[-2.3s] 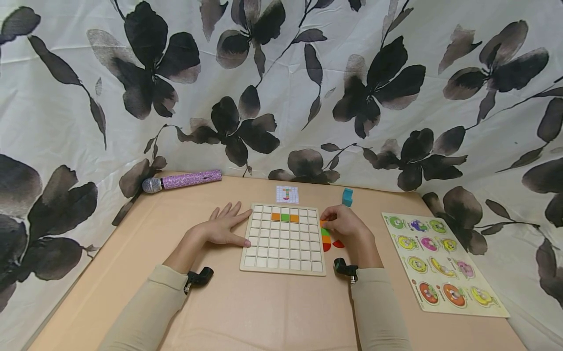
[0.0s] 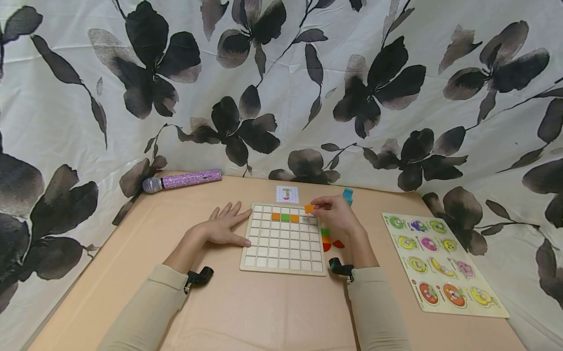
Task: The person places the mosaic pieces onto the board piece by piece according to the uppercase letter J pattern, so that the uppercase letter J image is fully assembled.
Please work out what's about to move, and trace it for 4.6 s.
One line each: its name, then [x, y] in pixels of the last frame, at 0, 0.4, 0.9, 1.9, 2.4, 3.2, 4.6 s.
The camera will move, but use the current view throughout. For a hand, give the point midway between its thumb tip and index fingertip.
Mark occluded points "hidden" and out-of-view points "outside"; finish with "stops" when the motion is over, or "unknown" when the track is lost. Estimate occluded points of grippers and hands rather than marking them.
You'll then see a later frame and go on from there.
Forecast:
orange square mosaic tile: [309, 209] [300, 211] [293, 215] [286, 224] stops
right hand: [310, 209] [301, 212] [294, 216] [286, 226] [285, 228] [285, 229] [299, 212]

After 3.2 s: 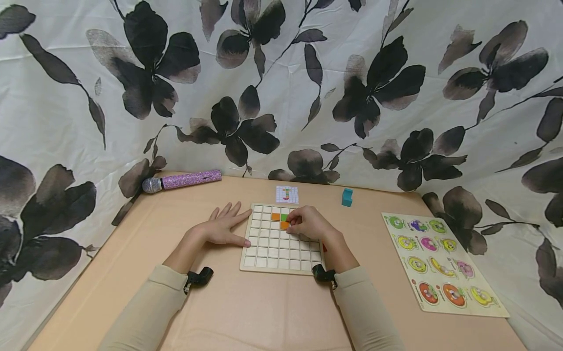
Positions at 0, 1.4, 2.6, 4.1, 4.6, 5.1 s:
right hand: [285, 229] [299, 213] [319, 220] [322, 232] stops

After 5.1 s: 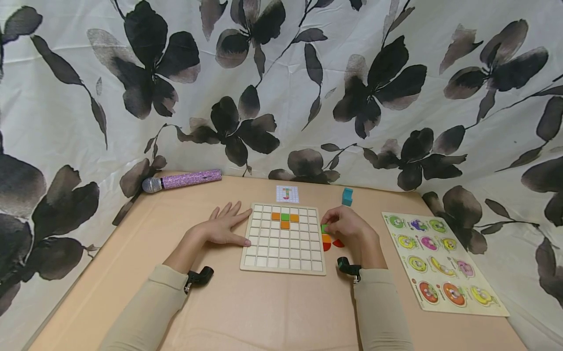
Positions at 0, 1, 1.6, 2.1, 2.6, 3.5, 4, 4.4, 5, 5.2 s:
green square mosaic tile: [324, 229] [322, 221] [317, 217] [305, 219] [296, 223] [288, 230] [286, 232] stops
right hand: [322, 228] [321, 217] [318, 218] [306, 221] [297, 225] [288, 234] [287, 236] stops

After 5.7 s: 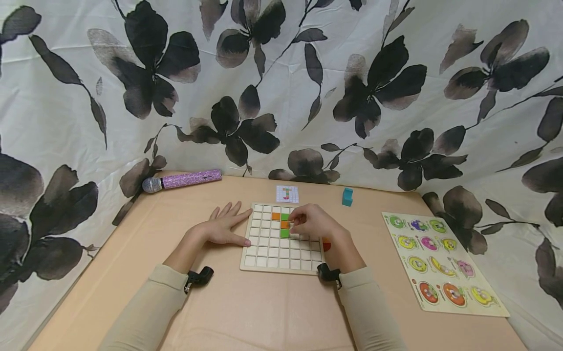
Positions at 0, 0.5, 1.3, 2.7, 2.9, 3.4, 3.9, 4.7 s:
orange square mosaic tile: [325, 240] [325, 240] [325, 240] [325, 239] [325, 238] [325, 238] [325, 235] [325, 228]
right hand: [288, 229] [299, 222] [317, 221] [325, 240] [324, 240] [324, 239] [323, 235] [324, 225]

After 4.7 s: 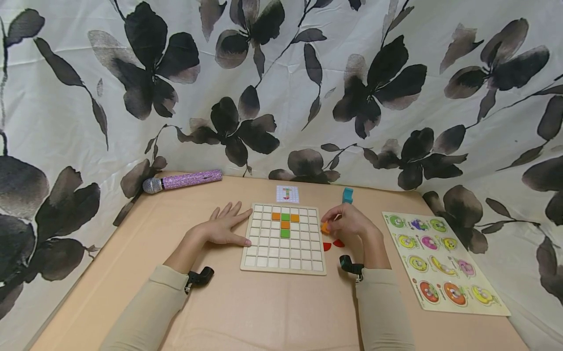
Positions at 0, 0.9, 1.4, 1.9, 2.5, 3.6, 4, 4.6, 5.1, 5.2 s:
orange square mosaic tile: [325, 228] [313, 222] [303, 226] [296, 231] [289, 237] [285, 242] stops
right hand: [324, 225] [313, 223] [303, 228] [296, 233] [289, 240] [285, 246] [285, 246] [281, 229] [302, 215] [305, 215]

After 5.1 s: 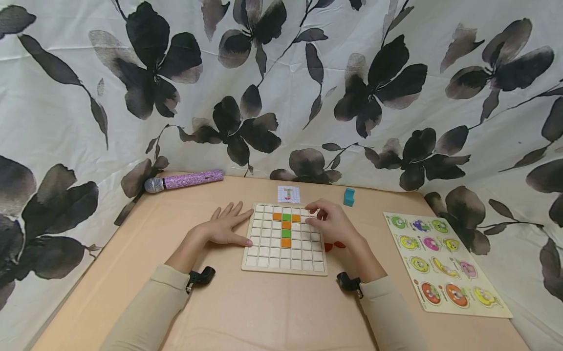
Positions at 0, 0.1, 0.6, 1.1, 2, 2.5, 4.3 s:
red quarter-circle mosaic tile: [340, 245] [340, 245] [340, 245] [340, 245] [339, 244] [339, 243] [330, 231]
right hand: [304, 216] [307, 216] [319, 218] [331, 226] [340, 243] [339, 245] [332, 231]

